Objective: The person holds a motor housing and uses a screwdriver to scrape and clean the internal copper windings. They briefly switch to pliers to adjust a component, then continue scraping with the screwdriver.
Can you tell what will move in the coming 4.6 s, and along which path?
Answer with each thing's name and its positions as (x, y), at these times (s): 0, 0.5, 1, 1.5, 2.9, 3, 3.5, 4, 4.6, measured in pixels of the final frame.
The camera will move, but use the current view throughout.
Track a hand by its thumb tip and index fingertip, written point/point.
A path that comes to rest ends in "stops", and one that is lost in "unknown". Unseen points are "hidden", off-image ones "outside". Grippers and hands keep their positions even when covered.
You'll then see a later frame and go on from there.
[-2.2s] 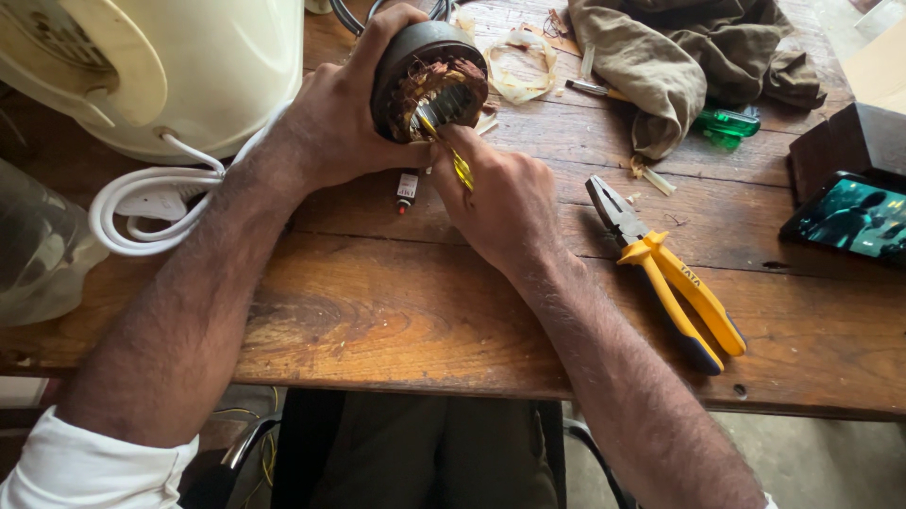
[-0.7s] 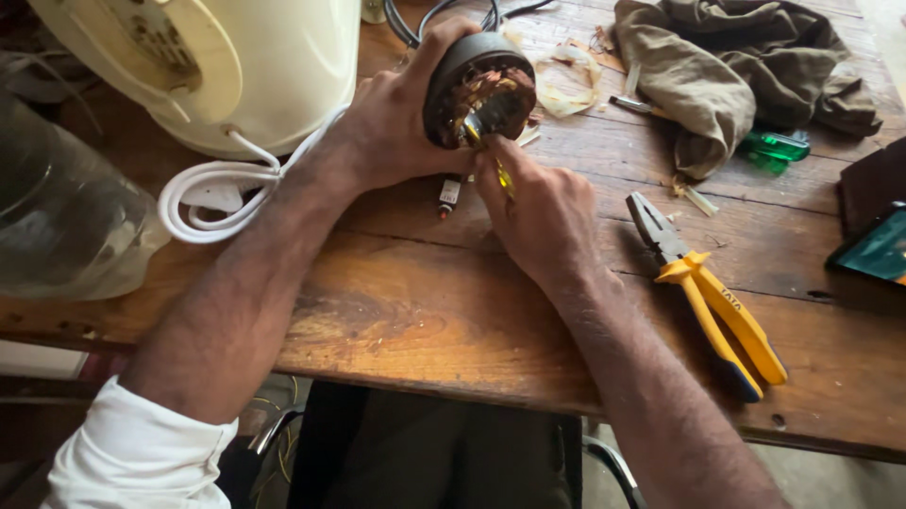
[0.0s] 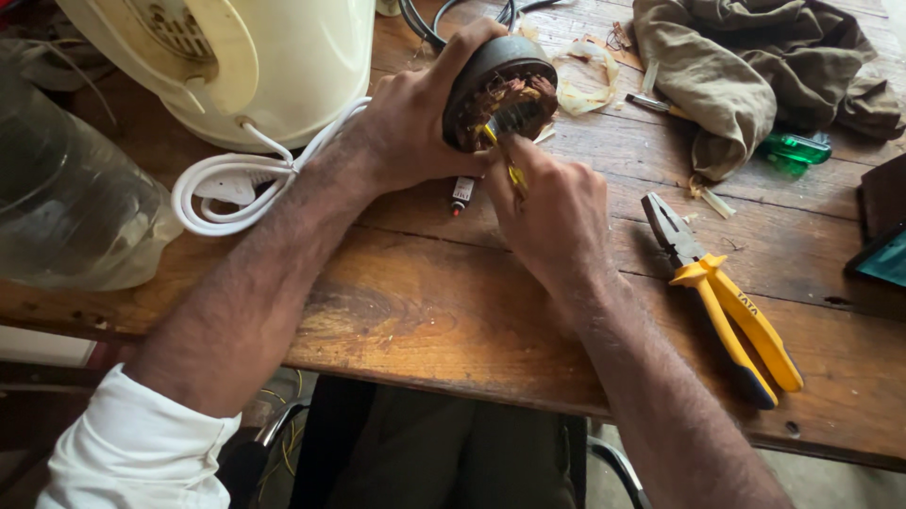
yellow screwdriver: (511, 168) (514, 155) (531, 158) (536, 167) (530, 182) (529, 182) (526, 183) (524, 175) (528, 168)
right hand: (492, 155)/(496, 141) (496, 145)/(502, 139) (510, 148)/(520, 135) (505, 152)/(516, 133) (505, 167)/(509, 145) (503, 168)/(509, 148) (503, 171)/(506, 147) (500, 166)/(505, 143) (503, 160)/(514, 143)

